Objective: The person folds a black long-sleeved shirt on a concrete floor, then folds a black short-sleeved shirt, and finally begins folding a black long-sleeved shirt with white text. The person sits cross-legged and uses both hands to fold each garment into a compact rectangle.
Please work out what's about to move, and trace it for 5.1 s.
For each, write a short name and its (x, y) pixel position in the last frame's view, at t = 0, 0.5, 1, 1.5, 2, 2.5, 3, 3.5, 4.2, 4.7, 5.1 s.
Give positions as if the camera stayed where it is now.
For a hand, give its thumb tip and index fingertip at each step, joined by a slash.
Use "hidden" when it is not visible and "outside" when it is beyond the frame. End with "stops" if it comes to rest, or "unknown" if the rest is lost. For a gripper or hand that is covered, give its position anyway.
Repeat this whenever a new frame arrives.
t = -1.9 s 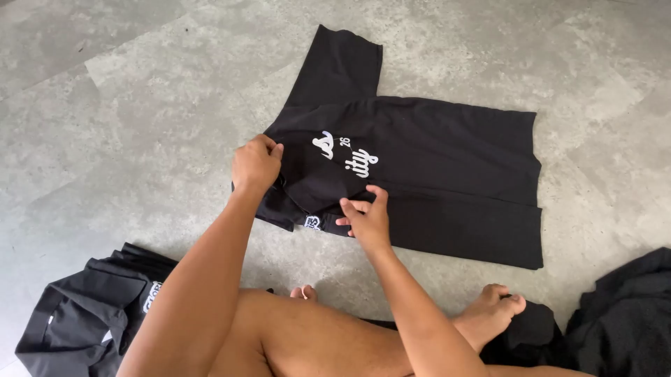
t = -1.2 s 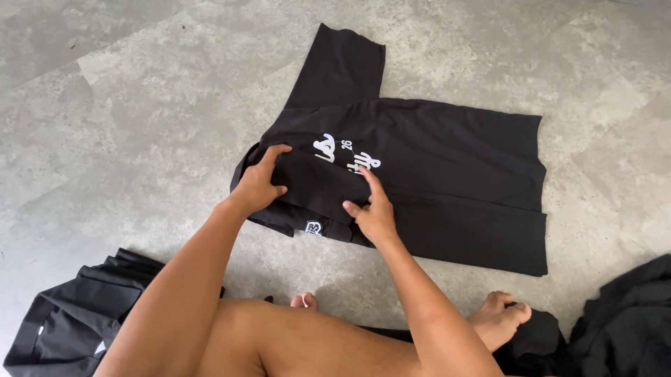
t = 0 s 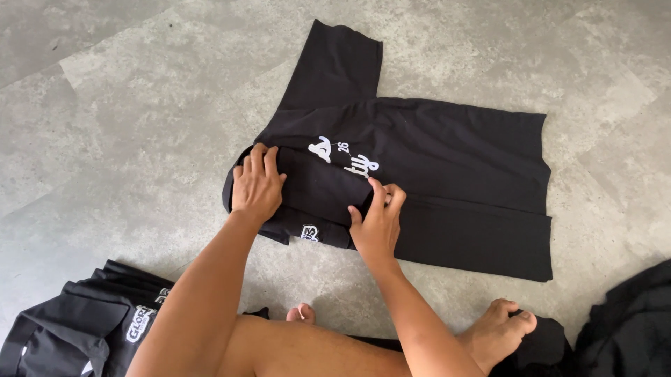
black short-sleeved shirt with white lettering: (392, 173) (389, 171) (390, 173) (386, 182) (387, 205) (394, 206) (389, 200) (389, 234) (385, 235) (389, 242) (385, 240)
left hand: (283, 174)/(273, 150) (323, 216)/(325, 176) (318, 225)/(321, 181) (311, 231)/(313, 190) (312, 251)/(310, 210) (302, 112)/(283, 98) (283, 91)/(280, 95) (264, 223)/(246, 223) (269, 206)/(253, 195) (278, 216)/(280, 192) (272, 235)/(258, 209)
right hand: (351, 209)/(372, 180) (326, 221)/(333, 187) (482, 245)/(482, 215) (506, 261)/(512, 230) (515, 283)/(532, 242) (536, 169)/(536, 141) (547, 166)/(548, 162) (558, 265)/(538, 258) (527, 269)/(525, 255) (367, 219)/(369, 197) (354, 232)/(359, 215)

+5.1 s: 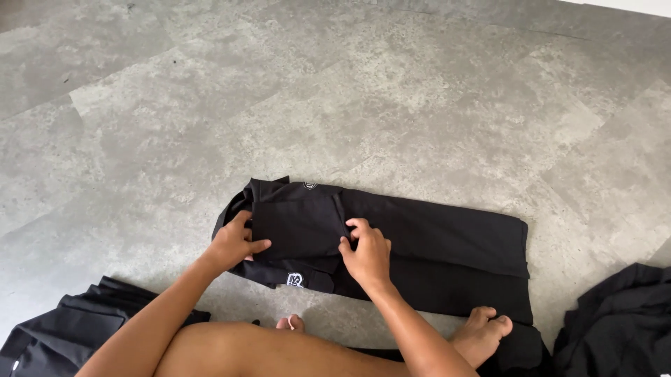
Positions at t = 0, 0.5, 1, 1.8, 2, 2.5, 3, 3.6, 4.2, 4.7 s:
left hand: (269, 245)/(255, 222) (261, 210)/(257, 197) (286, 205)/(286, 181) (291, 216)/(276, 181) (292, 218)/(276, 182) (346, 256)/(365, 214) (360, 246)/(369, 228) (363, 245)/(370, 227) (363, 244)/(376, 227) (363, 244)/(378, 234)
right hand: (345, 240)/(349, 225) (340, 217)/(341, 199) (298, 214)/(299, 185) (417, 226)/(426, 197) (479, 238)/(494, 216) (462, 249)/(462, 220) (510, 242)/(532, 230) (524, 226)/(523, 223) (519, 247)/(539, 226) (514, 270)/(531, 237)

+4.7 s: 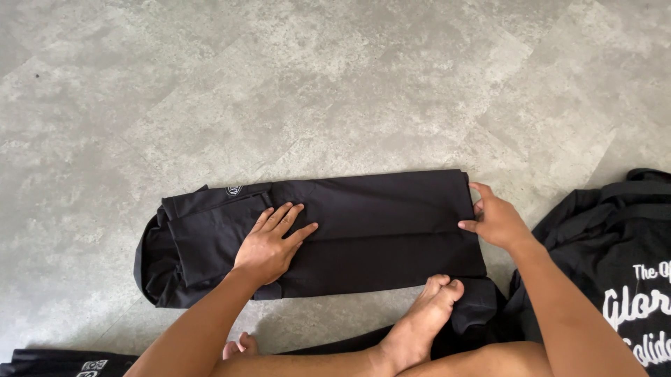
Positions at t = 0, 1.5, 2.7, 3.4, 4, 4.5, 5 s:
left hand: (301, 240)/(315, 225) (323, 258)/(327, 219) (293, 225)/(273, 180) (214, 202)/(196, 180) (174, 211)/(169, 199) (165, 206)/(165, 197) (162, 201)/(167, 195)
right hand: (460, 227)/(472, 188) (411, 202)/(417, 171) (401, 203)/(408, 174) (394, 205)/(403, 179) stops

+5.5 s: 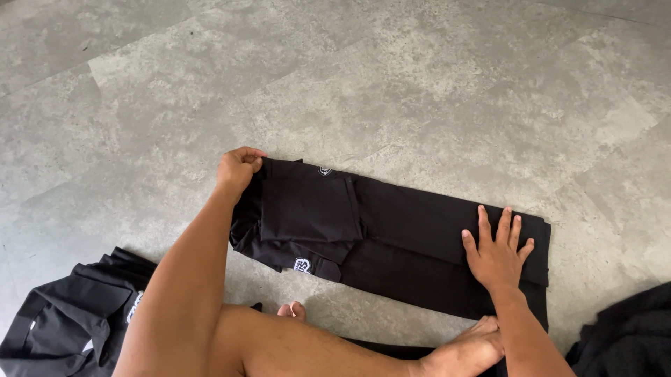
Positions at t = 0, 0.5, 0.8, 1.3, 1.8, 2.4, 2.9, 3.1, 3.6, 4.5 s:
black short-sleeved shirt with white lettering: (388, 239) (385, 238) (381, 237) (383, 237) (378, 237) (381, 237) (383, 237) (380, 237) (378, 237) (355, 230)
left hand: (262, 163)/(266, 157) (251, 149)/(244, 144) (358, 220)/(362, 181) (368, 244)/(375, 204) (434, 293)/(461, 245) (467, 313)/(476, 263) (469, 313)/(478, 264) (469, 313)/(478, 264) (466, 312)/(476, 262) (433, 231)/(417, 217)

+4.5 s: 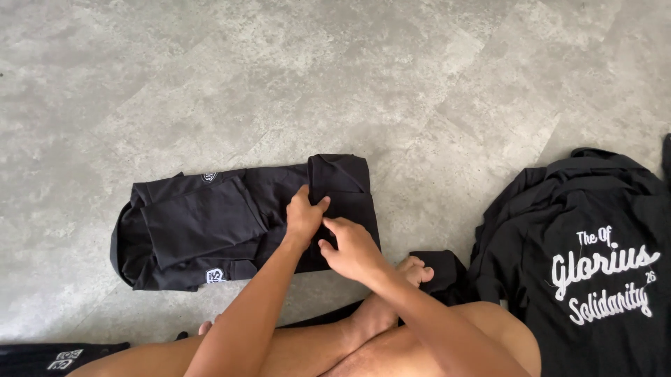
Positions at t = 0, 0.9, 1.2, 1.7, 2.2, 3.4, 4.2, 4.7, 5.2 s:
black short-sleeved shirt with white lettering: (250, 223) (252, 222) (252, 222) (252, 222) (250, 222) (253, 222) (270, 219) (275, 218) (287, 215)
left hand: (327, 197)/(313, 189) (337, 194)/(327, 159) (321, 188)/(323, 175) (322, 201)/(329, 196) (330, 206)/(332, 204) (322, 204)/(318, 187) (357, 209)/(349, 183) (325, 210)/(313, 182) (335, 208)/(300, 183)
right hand: (320, 240)/(323, 222) (353, 209)/(355, 195) (347, 212)/(346, 202) (342, 207)/(342, 202) (356, 197)/(353, 195) (360, 197)/(378, 183) (372, 190)/(372, 190) (351, 198)/(362, 179) (356, 189)/(365, 168)

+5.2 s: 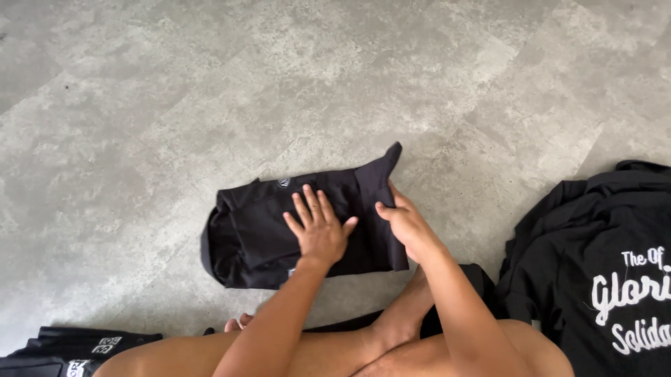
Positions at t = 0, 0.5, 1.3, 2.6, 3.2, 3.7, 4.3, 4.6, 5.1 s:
black short-sleeved shirt with white lettering: (306, 224) (313, 233) (339, 235) (340, 234) (339, 236) (325, 231) (318, 231) (293, 224) (278, 224)
left hand: (353, 219)/(320, 193) (340, 231)/(340, 206) (327, 246)/(337, 218) (292, 249)/(293, 203) (290, 206)/(281, 201) (271, 201)/(263, 199) (331, 237)/(309, 200) (313, 236)/(290, 196) (298, 235)/(277, 196)
right hand: (374, 201)/(385, 180) (331, 226)/(346, 197) (313, 238)/(326, 210) (294, 245)/(308, 215) (286, 266)/(307, 221) (314, 295)/(298, 257) (323, 291)/(301, 277) (371, 266)/(364, 223) (335, 267)/(341, 241)

